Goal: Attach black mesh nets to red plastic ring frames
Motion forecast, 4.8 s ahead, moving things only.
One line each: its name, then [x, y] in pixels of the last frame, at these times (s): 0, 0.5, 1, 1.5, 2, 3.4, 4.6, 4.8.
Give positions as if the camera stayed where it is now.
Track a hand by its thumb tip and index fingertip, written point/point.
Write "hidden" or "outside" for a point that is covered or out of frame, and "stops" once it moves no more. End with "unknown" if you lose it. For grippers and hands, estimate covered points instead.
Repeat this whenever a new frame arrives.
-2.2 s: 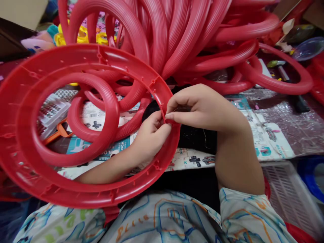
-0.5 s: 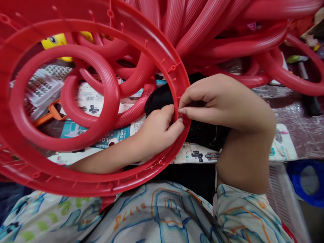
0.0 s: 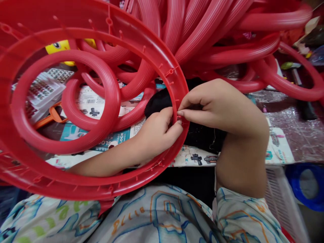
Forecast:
red plastic ring frame with pegs: [84, 96] [89, 110] [83, 100] [83, 93] [58, 81] [57, 98] [68, 100] [69, 103]
thin copper wire strand: hidden [178, 119] [177, 115] [174, 110] [161, 81] [166, 70] [171, 71] [175, 74]
left hand: [181, 121]/[181, 121] [182, 123]/[187, 122] [179, 119]/[182, 116] [175, 113]/[179, 108] [158, 86]/[158, 88] [157, 83]/[149, 89] [158, 88]/[157, 91] [158, 89]/[159, 90]
right hand: [183, 111]/[181, 118] [183, 110]/[178, 115] [181, 104]/[177, 111] [175, 100]/[175, 101] unknown

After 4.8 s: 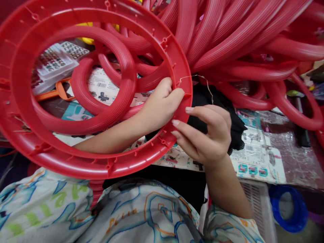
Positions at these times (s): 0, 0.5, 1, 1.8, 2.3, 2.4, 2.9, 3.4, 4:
red plastic ring frame with pegs: [91, 82] [76, 78] [90, 85] [98, 69] [108, 69] [108, 73] [107, 72] [100, 63] [99, 65]
thin copper wire strand: [202, 78] [217, 97] [238, 94] [198, 96] [218, 107] [219, 110] [219, 136] [223, 120] [225, 115]
left hand: [179, 89]/[183, 90] [178, 78]/[179, 80] [196, 116]/[200, 112] [188, 103]/[192, 97] [188, 112]/[193, 106] [189, 111]/[193, 107] [191, 112]/[197, 107] [191, 110]/[197, 103] [190, 114]/[192, 111]
right hand: [179, 128]/[178, 119] [242, 141]/[232, 138] [289, 84]/[287, 88] [195, 98]/[196, 88] [196, 104]/[196, 105] [195, 105]/[196, 106] [193, 110]/[196, 114] [192, 110]/[194, 112] [194, 105]/[193, 106]

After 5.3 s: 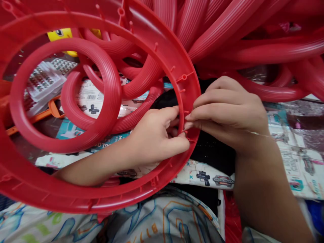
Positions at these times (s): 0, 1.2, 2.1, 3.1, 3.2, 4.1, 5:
red plastic ring frame with pegs: [84, 93] hidden [91, 108] [72, 90] [70, 94] [72, 105] [84, 131]
thin copper wire strand: [243, 130] [226, 124] [228, 121] [226, 101] [229, 102] [239, 113] [244, 117]
right hand: [188, 119]/[189, 122] [184, 123]/[188, 125] [183, 116]/[183, 118] [191, 113]/[193, 108] [191, 114]/[194, 109] [188, 114]/[185, 110] [184, 119]/[189, 118]

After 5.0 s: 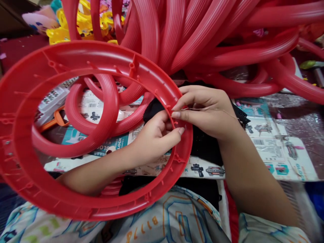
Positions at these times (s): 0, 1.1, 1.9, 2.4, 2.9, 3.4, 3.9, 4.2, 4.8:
red plastic ring frame with pegs: [90, 130] [85, 130] [89, 131] [100, 141] [92, 140] [85, 134] [87, 137] [89, 138] [93, 142]
thin copper wire strand: [215, 109] [221, 88] [211, 88] [211, 90] [207, 92] [207, 95] [211, 95] [215, 111] [224, 134]
left hand: [185, 127]/[184, 115] [179, 138]/[179, 131] [183, 144]/[184, 134] [191, 140]/[188, 135] [182, 130]/[183, 124] [185, 131]/[184, 125] [182, 131]/[180, 130] [179, 134]/[179, 135] [184, 150]/[184, 145]
right hand: [170, 115]/[174, 114] [178, 116]/[178, 112] [172, 121]/[178, 116] [170, 120]/[178, 119] [168, 121]/[173, 121] [167, 125]/[170, 117] [166, 125]/[169, 119] [168, 127]/[172, 124] [180, 141]/[184, 140]

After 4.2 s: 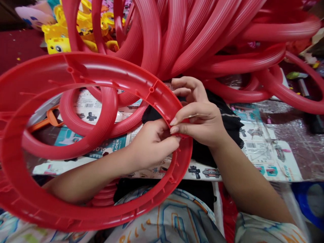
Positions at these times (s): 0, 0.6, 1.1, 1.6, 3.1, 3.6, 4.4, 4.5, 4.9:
red plastic ring frame with pegs: [89, 140] [92, 145] [97, 148] [101, 147] [93, 149] [98, 152] [84, 137] [84, 138] [88, 139]
thin copper wire strand: [213, 117] [221, 139] [226, 138] [234, 146] [200, 108] [207, 110] [213, 101] [217, 98] [220, 88]
left hand: [178, 137]/[178, 138] [182, 153]/[182, 147] [184, 141]/[182, 139] [184, 151]/[183, 147] [185, 148]/[185, 143] [188, 128]/[184, 121] [178, 148]/[179, 144] [179, 148]/[179, 145] [181, 150]/[184, 146]
right hand: [168, 130]/[172, 127] [179, 144]/[183, 143] [175, 132]/[179, 135] [180, 133]/[182, 141] [169, 124]/[174, 119] [169, 123]/[172, 118] [173, 124]/[172, 122] stops

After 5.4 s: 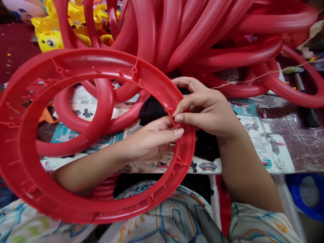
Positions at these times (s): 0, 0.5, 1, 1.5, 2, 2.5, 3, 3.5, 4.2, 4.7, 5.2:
red plastic ring frame with pegs: [95, 135] [87, 135] [81, 136] [83, 139] [86, 141] [86, 135] [92, 135] [95, 137] [91, 138] [87, 141] [96, 146]
thin copper wire strand: [223, 85] [214, 81] [198, 104] [200, 122] [215, 108] [219, 107] [214, 106] [213, 112] [220, 81] [216, 72] [196, 67]
left hand: [191, 133]/[190, 129] [183, 137]/[183, 127] [176, 137]/[181, 127] [177, 138]/[183, 129] [181, 132]/[181, 131] [172, 126]/[173, 125] [171, 129]/[172, 128] [168, 130]/[170, 128] [179, 136]/[177, 125] [179, 140]/[181, 132] [185, 144]/[184, 136]
right hand: [173, 116]/[173, 117] [165, 123]/[168, 120] [163, 120]/[168, 117] [163, 126]/[168, 123] [166, 118]/[171, 116] [166, 116]/[169, 116] [165, 118]/[167, 116] [164, 118]/[165, 117] [167, 118]/[169, 114] [167, 117]/[165, 115] [165, 114]/[167, 113]

